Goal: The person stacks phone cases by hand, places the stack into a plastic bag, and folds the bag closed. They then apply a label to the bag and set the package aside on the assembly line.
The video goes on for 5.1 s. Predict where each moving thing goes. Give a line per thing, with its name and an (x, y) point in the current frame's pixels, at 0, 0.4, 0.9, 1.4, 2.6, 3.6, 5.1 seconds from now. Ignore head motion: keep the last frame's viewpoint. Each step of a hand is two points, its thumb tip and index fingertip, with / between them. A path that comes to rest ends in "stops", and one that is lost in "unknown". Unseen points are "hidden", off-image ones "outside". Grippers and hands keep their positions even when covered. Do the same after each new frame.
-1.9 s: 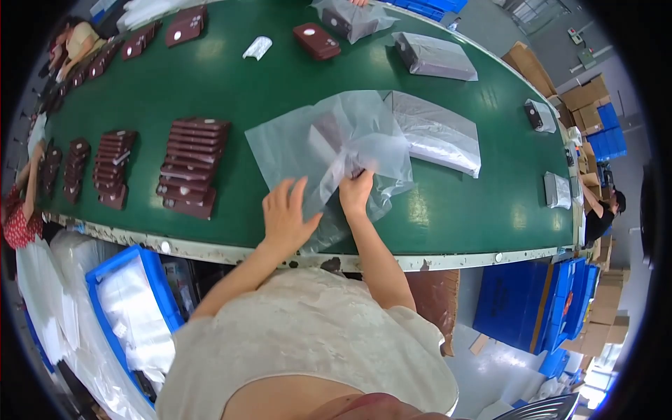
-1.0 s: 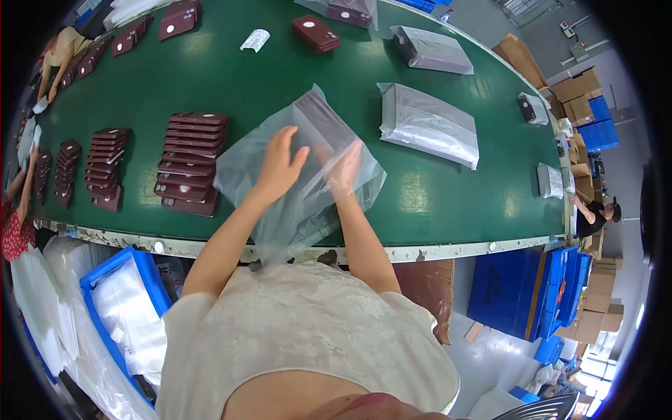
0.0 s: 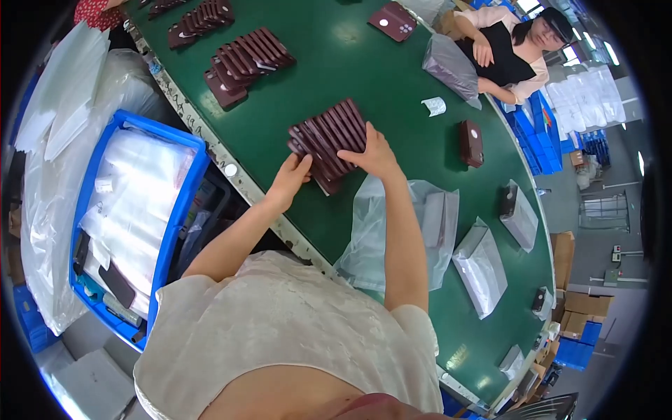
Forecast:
translucent plastic bag: (404, 233) (404, 233) (404, 233) (404, 233) (429, 247) (424, 244) (362, 162)
stack of maroon phone cases: (330, 143) (370, 121) (346, 135) (340, 157) (418, 313) (446, 229) (367, 133)
left hand: (307, 156)/(308, 155) (358, 128)/(341, 113) (336, 143)/(318, 118) (311, 152)/(311, 135) (408, 270)/(412, 265) (392, 212)/(389, 222) (333, 143)/(341, 119)
right hand: (346, 147)/(369, 123) (365, 134)/(390, 122) (349, 146)/(373, 139) (336, 158)/(370, 148) (412, 333)/(434, 296) (426, 226)/(462, 223) (389, 178)/(410, 177)

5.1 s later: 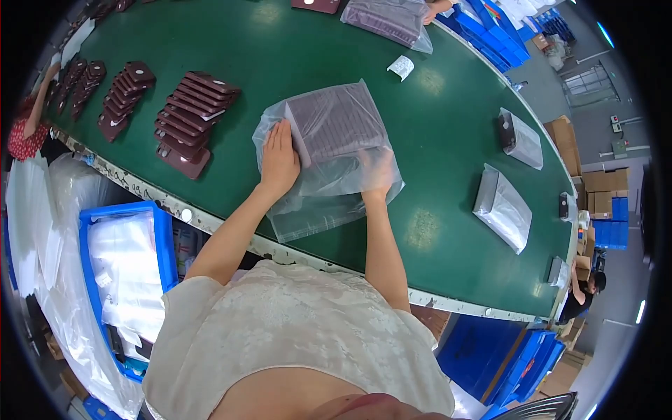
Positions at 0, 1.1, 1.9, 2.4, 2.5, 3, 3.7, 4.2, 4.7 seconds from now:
translucent plastic bag: (328, 155) (288, 179) (288, 157) stops
stack of maroon phone cases: (315, 127) (341, 132) (387, 150) stops
stack of maroon phone cases: (194, 121) (194, 121) (195, 118) (200, 97) (207, 104) (221, 134) (226, 127) (235, 152) (243, 143)
left hand: (289, 148)/(285, 120) (200, 177)/(187, 159) (187, 145)/(183, 139) (184, 127)/(163, 112) (191, 138)/(170, 117) (196, 139)/(182, 130) (222, 154)/(191, 134) (228, 141)/(201, 139) (229, 142)/(204, 129)
right hand: (364, 156)/(386, 145) (284, 140)/(276, 113) (217, 106)/(203, 94) (208, 116)/(231, 79) (213, 128)/(234, 87) (221, 141)/(245, 106) (236, 146)/(250, 114) (242, 143)/(261, 123) (246, 147)/(264, 120)

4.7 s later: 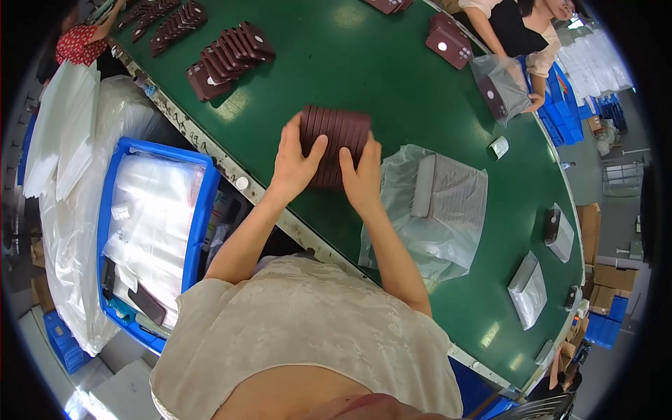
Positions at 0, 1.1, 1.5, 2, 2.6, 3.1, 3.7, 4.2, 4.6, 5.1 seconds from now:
translucent plastic bag: (428, 212) (428, 212) (428, 212) (436, 215) (443, 213) (442, 214) (439, 217) (430, 189) (417, 177) (418, 185)
stack of maroon phone cases: (335, 143) (349, 141) (367, 148) (436, 311) (427, 267) (431, 252) (427, 246) (420, 200) (404, 170) (404, 170)
left hand: (326, 138)/(301, 113) (321, 152)/(322, 127) (331, 155)/(331, 134) (406, 249)/(409, 238) (409, 237)/(406, 234) (405, 247)/(406, 245) (393, 249)/(393, 247) (384, 240)/(380, 239) (358, 201)/(354, 202) (371, 206)/(364, 205)
right hand: (340, 150)/(363, 130) (331, 162)/(376, 133) (353, 176)/(396, 137) (439, 335)/(451, 282) (415, 282)/(451, 250) (408, 261)/(452, 241) (396, 263)/(447, 258) (392, 217)/(449, 225) (400, 221)/(413, 219) (377, 212)/(372, 203)

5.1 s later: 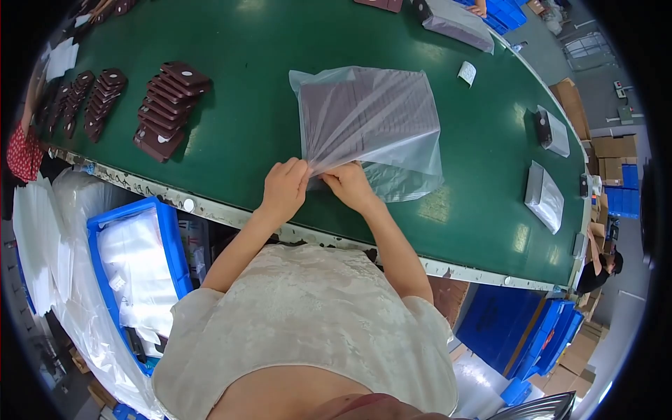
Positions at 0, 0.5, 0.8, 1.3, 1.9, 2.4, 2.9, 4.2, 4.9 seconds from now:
translucent plastic bag: (368, 128) (347, 126) (350, 127) (349, 130) (350, 129) (345, 123) (348, 123) stops
stack of maroon phone cases: (329, 119) (329, 119) (303, 127) (310, 132) (305, 113) (313, 101) stops
left hand: (311, 172)/(303, 174) (289, 168)/(281, 166) (314, 64)/(308, 69) (332, 108)/(328, 77) (343, 140)/(351, 107) (330, 167)/(351, 155) (282, 158)/(278, 146) (278, 149)/(270, 151) (314, 115)/(317, 102)
right hand: (325, 174)/(315, 167) (343, 168)/(340, 162) (347, 156)/(348, 156) (326, 165)/(331, 162) (314, 170)/(318, 165) (385, 148)/(381, 148) (422, 139)/(429, 125) (304, 180)/(294, 168) (356, 167)/(354, 159)

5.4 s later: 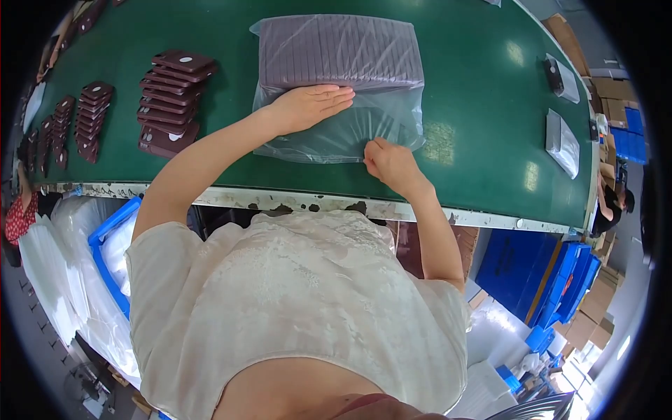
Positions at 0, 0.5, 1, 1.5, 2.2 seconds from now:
translucent plastic bag: (338, 87) (343, 88) (341, 86) (337, 54) (339, 65)
stack of maroon phone cases: (397, 52) (397, 52) (397, 52) (391, 57) (393, 69)
stack of maroon phone cases: (345, 49) (345, 49) (345, 49) (339, 52) (343, 63)
left hand: (324, 110)/(350, 100) (295, 116)/(329, 104) (265, 136)/(267, 129) (257, 48)/(259, 63) outside
right hand: (369, 160)/(370, 152) (438, 254)/(439, 256) (419, 132)/(413, 120) (430, 64)/(419, 65) (415, 78)/(417, 79)

